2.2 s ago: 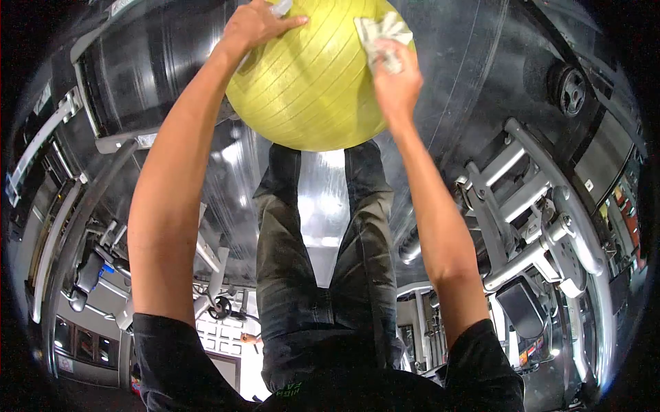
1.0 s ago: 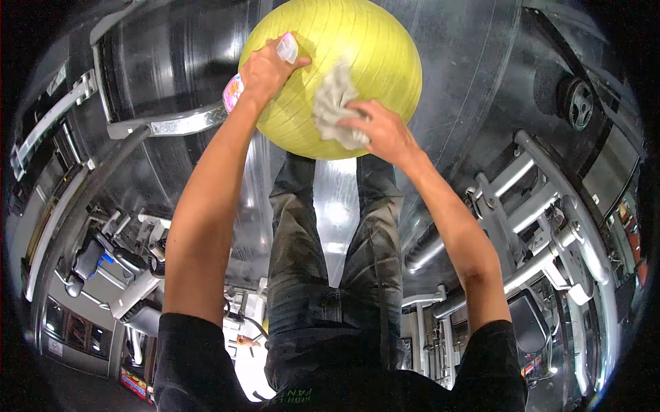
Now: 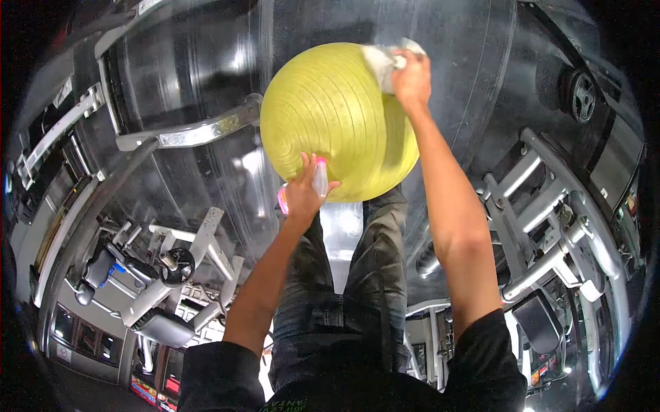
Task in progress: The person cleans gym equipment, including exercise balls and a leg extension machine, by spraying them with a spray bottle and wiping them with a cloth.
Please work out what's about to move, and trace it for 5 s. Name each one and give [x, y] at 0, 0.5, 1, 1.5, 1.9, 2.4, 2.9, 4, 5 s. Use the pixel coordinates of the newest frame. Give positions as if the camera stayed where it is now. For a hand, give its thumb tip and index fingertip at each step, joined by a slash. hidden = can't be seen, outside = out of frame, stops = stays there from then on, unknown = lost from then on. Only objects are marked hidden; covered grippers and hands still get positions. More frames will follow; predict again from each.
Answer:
yellow exercise ball: [340, 122] [339, 109] [374, 103] [382, 104] [384, 106] [389, 104] [391, 110] [308, 324] [278, 383]
clear spray bottle with pink nozzle: [303, 188] [308, 161] [287, 114] [308, 136] [294, 131] [288, 105] [289, 119] [245, 348] [327, 381]
off-white cleaning cloth: [390, 64] [387, 86] [458, 75] [348, 85] [488, 94] [487, 126] hidden hidden [219, 387]
left hand: [339, 184]/[310, 152] [341, 144]/[317, 118] [304, 105]/[291, 91] [332, 113]/[313, 102] [308, 104]/[302, 97] [303, 73]/[299, 78] [296, 83]/[303, 91] [215, 346]/[212, 320] [309, 387]/[305, 376]
right hand: [398, 64]/[395, 53] [393, 118]/[390, 98] [464, 93]/[468, 81] [366, 112]/[343, 101] [486, 100]/[492, 93] [477, 123]/[478, 123] [474, 127]/[466, 121] [571, 221]/[565, 188] [230, 386]/[221, 376]

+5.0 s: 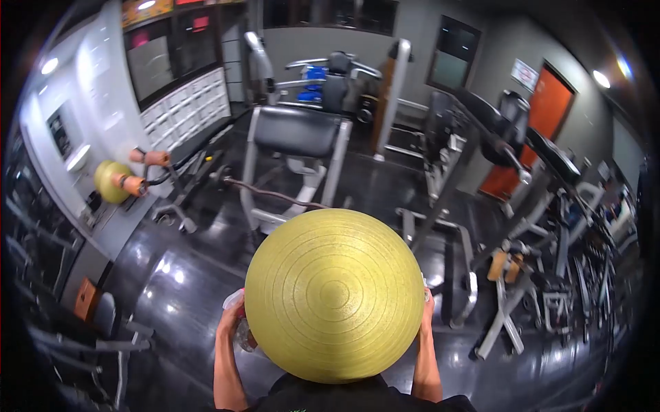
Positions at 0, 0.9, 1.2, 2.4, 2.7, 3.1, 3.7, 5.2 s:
yellow exercise ball: [334, 296] [174, 260] [147, 265] [90, 204] [84, 193] [81, 183] [81, 172] [84, 155]
clear spray bottle with pink nozzle: [241, 321] [151, 330] [136, 332] [79, 255] [70, 229] [64, 211] [65, 195] [71, 164]
off-white cleaning cloth: [426, 287] [220, 206] [177, 209] [103, 165] [100, 160] [99, 156] [100, 150] [98, 145]
left hand: [243, 296]/[248, 292] [137, 311]/[141, 314] [121, 317]/[127, 320] [74, 246]/[78, 251] [67, 218]/[69, 225] [64, 203]/[66, 206] [66, 188]/[67, 192] [73, 159]/[75, 160]
right hand: [415, 289]/[416, 285] [217, 213]/[217, 213] [175, 215]/[177, 215] [103, 168]/[106, 168] [98, 165]/[102, 164] [97, 158]/[102, 160] [98, 152]/[101, 155] [96, 147]/[98, 148]

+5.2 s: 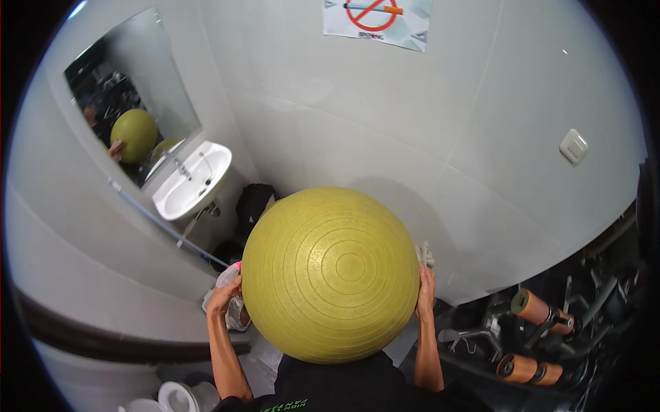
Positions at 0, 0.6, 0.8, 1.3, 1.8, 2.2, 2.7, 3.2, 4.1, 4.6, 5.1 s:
yellow exercise ball: [331, 275] [329, 270] [315, 262] [315, 234] [317, 223] [312, 221] [316, 225] [316, 220] [325, 220] stops
clear spray bottle with pink nozzle: [233, 296] [245, 223] [240, 214] [257, 200] [263, 180] [276, 182] [279, 185] [271, 176] [279, 228] [336, 317] [402, 380]
off-white cleaning cloth: [425, 256] [408, 292] [386, 278] [371, 239] [378, 230] [357, 199] [360, 196] [377, 188] [348, 297] [375, 342] [421, 407]
left hand: [242, 276]/[243, 262] [262, 211]/[267, 211] [256, 205]/[261, 205] [273, 187]/[275, 190] [279, 177]/[280, 170] [287, 189]/[293, 177] [294, 188]/[297, 176] [291, 169]/[291, 167] [285, 232]/[285, 232] [342, 331]/[343, 328] [408, 394]/[411, 393]
right hand: [423, 269]/[416, 262] [397, 300]/[396, 294] [374, 286]/[378, 282] [360, 238]/[368, 241] [366, 226]/[376, 231] [339, 198]/[352, 202] [343, 195]/[356, 199] [369, 190]/[378, 189] [342, 302]/[349, 302] [376, 351]/[380, 347] outside

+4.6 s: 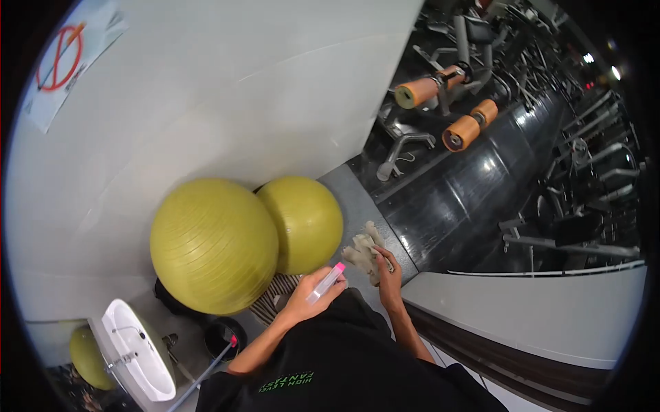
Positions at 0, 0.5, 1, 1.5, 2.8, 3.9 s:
clear spray bottle with pink nozzle: [326, 286] [422, 248] [464, 176] [505, 141] [529, 95] [514, 69]
off-white cleaning cloth: [366, 252] [454, 237] [481, 202] [499, 177] [531, 110] [519, 82]
left hand: [344, 287]/[341, 283] [438, 249]/[439, 245] [474, 178]/[474, 176] [511, 151]/[514, 146] [533, 97]/[530, 94] [513, 67]/[511, 64]
right hand: [377, 257]/[373, 250] [463, 246]/[461, 236] [489, 207]/[487, 202] [506, 183]/[504, 181] [537, 111]/[532, 110] [524, 82]/[519, 83]

